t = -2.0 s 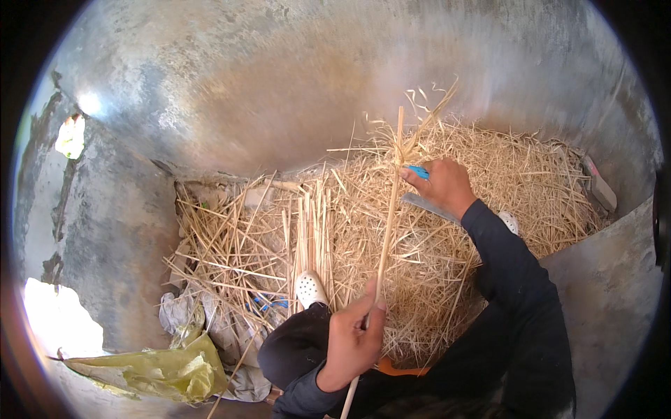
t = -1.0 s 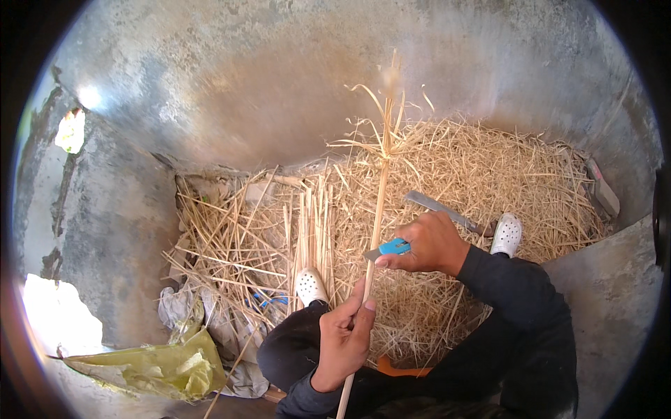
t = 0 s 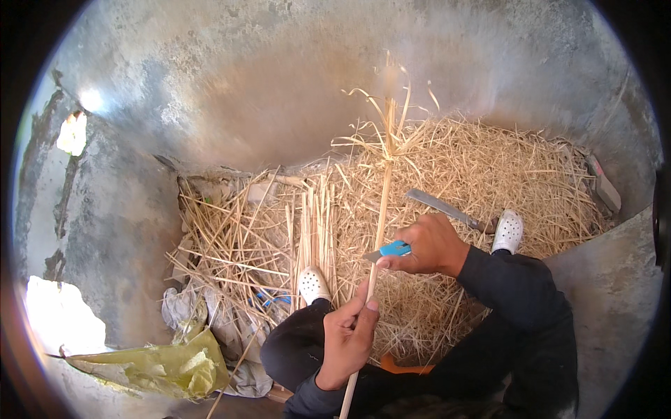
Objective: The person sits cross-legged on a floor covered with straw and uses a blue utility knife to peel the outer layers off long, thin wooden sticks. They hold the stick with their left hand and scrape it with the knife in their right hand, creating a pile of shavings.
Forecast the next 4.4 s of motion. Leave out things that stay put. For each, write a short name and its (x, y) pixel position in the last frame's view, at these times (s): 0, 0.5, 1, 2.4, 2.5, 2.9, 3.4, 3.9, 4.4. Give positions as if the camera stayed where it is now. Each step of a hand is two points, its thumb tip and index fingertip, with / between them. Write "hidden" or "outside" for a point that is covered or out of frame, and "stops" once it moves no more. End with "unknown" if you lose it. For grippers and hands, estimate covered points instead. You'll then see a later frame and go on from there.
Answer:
long thin wooden stick: (379, 239) (378, 245) (388, 259) (380, 248) (382, 247) (395, 258) (380, 242) (385, 237) (387, 240)
blue utility knife: (395, 249) (397, 242) (421, 182) (399, 246) (403, 236) (431, 178) (405, 237) (408, 238) (411, 221)
left hand: (375, 305)/(373, 281) (373, 310)/(370, 286) (381, 318)/(380, 293) (375, 317)/(369, 295) (377, 318)/(370, 296) (386, 318)/(382, 292) (371, 312)/(371, 285) (371, 315)/(374, 288) (374, 318)/(379, 293)
right hand: (381, 270)/(413, 254) (382, 262)/(414, 246) (404, 188)/(438, 196) (388, 257)/(417, 241) (391, 249)/(423, 233) (412, 182)/(447, 193) (387, 260)/(425, 247) (392, 262)/(425, 240) (396, 238)/(431, 221)

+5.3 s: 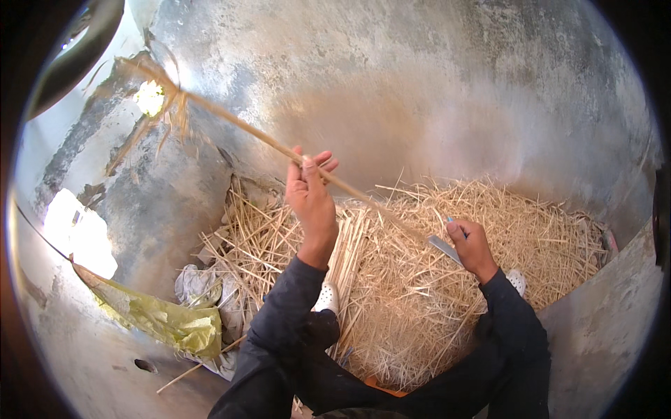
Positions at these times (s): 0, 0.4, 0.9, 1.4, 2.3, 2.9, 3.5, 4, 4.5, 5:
long thin wooden stick: (309, 167) (367, 213) (417, 224) (455, 209) (402, 259) (405, 263) (399, 264) (407, 261) (416, 288) (411, 295)
blue utility knife: (456, 226) (459, 219) (469, 204) (490, 202) (438, 248) (426, 257) (416, 268) (429, 256) (471, 209) (474, 210)
left hand: (306, 161)/(303, 148) (378, 204)/(381, 189) (409, 315)/(411, 294) (336, 349)/(337, 306) (403, 269)/(411, 278) (404, 283)/(408, 290) (396, 288)/(405, 296) (397, 299)/(400, 301) (395, 341)/(397, 342) (391, 338)/(398, 338)
right hand: (445, 224)/(452, 241) (442, 211)/(430, 221) (455, 193)/(450, 212) (479, 188)/(466, 205) (423, 253)/(439, 257) (414, 256)/(441, 259) (400, 276)/(428, 275) (413, 266)/(441, 259) (459, 211)/(481, 222) (475, 189)/(483, 221)

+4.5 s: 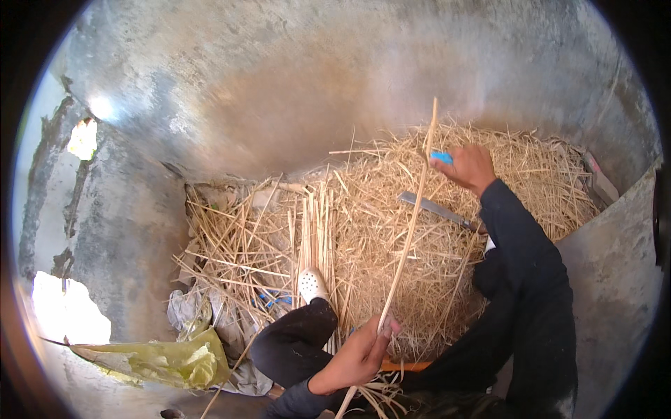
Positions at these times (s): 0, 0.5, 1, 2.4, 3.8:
long thin wooden stick: (401, 267) (396, 276) (373, 248) (373, 246) (401, 262)
blue utility knife: (441, 158) (446, 159) (395, 246) (415, 208) (449, 140)
left hand: (392, 333)/(395, 331) (387, 329)/(395, 326) (373, 304)/(378, 297) (370, 292)/(387, 287) (395, 321)/(406, 318)
right hand: (428, 164)/(456, 170) (442, 135)/(459, 169) (382, 270)/(413, 247) (397, 217)/(425, 222) (428, 135)/(458, 160)

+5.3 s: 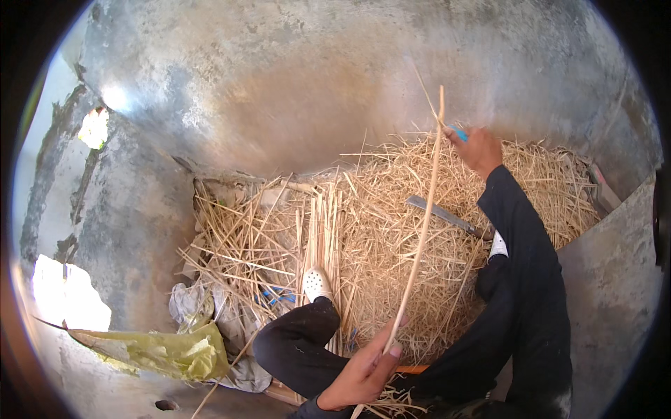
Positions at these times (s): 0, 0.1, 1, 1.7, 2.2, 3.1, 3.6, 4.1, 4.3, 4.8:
long thin wooden stick: (415, 267) (416, 269) (379, 254) (401, 264) (372, 246) (390, 259) (400, 263) (384, 258) (375, 247) (377, 240)
blue utility knife: (459, 134) (461, 141) (403, 194) (436, 148) (387, 271) (417, 188) (430, 154) (425, 184) (396, 280) (398, 252)
left hand: (400, 348)/(403, 321) (401, 343)/(405, 317) (382, 324)/(376, 295) (399, 334)/(402, 308) (368, 305)/(381, 280) (387, 328)/(391, 299) (398, 334)/(402, 306) (381, 307)/(393, 291) (374, 300)/(390, 288) (379, 304)/(398, 305)
right hand: (433, 143)/(459, 158) (442, 135)/(468, 157) (384, 220)/(413, 216) (424, 144)/(451, 159) (378, 279)/(413, 256) (395, 212)/(426, 207) (414, 162)/(438, 165) (407, 192)/(441, 202) (387, 289)/(424, 267) (384, 275)/(421, 243)

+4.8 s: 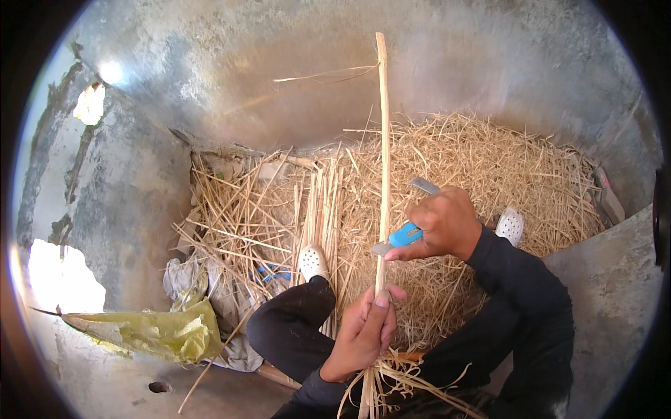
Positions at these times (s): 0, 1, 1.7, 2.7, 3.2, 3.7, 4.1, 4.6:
long thin wooden stick: (385, 222) (396, 246) (380, 218) (386, 227) (418, 247) (378, 225) (373, 232) (383, 246)
blue utility knife: (405, 236) (432, 122) (456, 165) (407, 195) (454, 125) (391, 268) (387, 253) (416, 181)
left hand: (383, 292)/(402, 293) (386, 316)/(400, 318) (371, 292)/(386, 291) (382, 303)/(391, 300) (401, 329)/(408, 325) (372, 301)/(385, 296) (372, 307)/(380, 298) (375, 318)/(381, 307)
right hand: (389, 260)/(430, 228) (421, 126)/(448, 133) (445, 174)/(473, 187) (389, 227)/(424, 204) (439, 122)/(468, 140) (383, 279)/(417, 251) (378, 259)/(411, 233) (399, 203)/(434, 198)

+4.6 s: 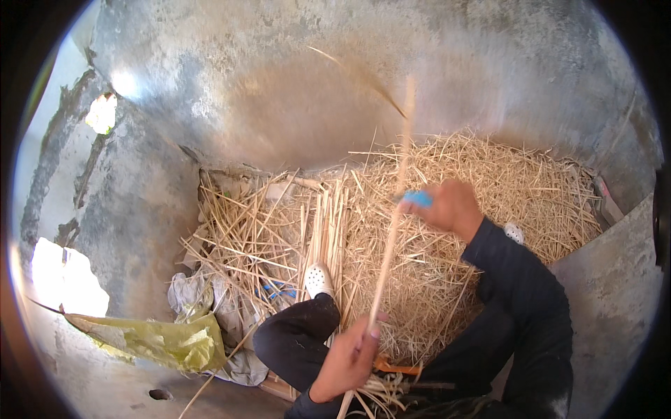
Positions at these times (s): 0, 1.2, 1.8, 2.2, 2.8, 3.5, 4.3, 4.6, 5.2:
long thin wooden stick: (387, 260) (410, 266) (405, 262) (398, 284) (391, 264) (377, 265) (376, 243) (372, 246) (371, 257)
blue utility knife: (417, 199) (494, 153) (449, 172) (456, 165) (437, 172) (461, 159) (400, 262) (395, 260) (398, 205)
left hand: (378, 326)/(385, 317) (382, 357)/(394, 349) (377, 341)/(382, 326) (368, 358)/(371, 348) (363, 357)/(367, 351) (354, 349)/(365, 343) (355, 308)/(373, 308) (358, 307)/(376, 311) (365, 315)/(381, 320)
right hand: (401, 220)/(435, 215) (482, 142)/(499, 169) (434, 175)/(465, 188) (463, 159)/(481, 160) (426, 178)/(456, 183) (446, 162)/(475, 180) (383, 291)/(420, 267) (382, 286)/(417, 258) (386, 230)/(419, 215)

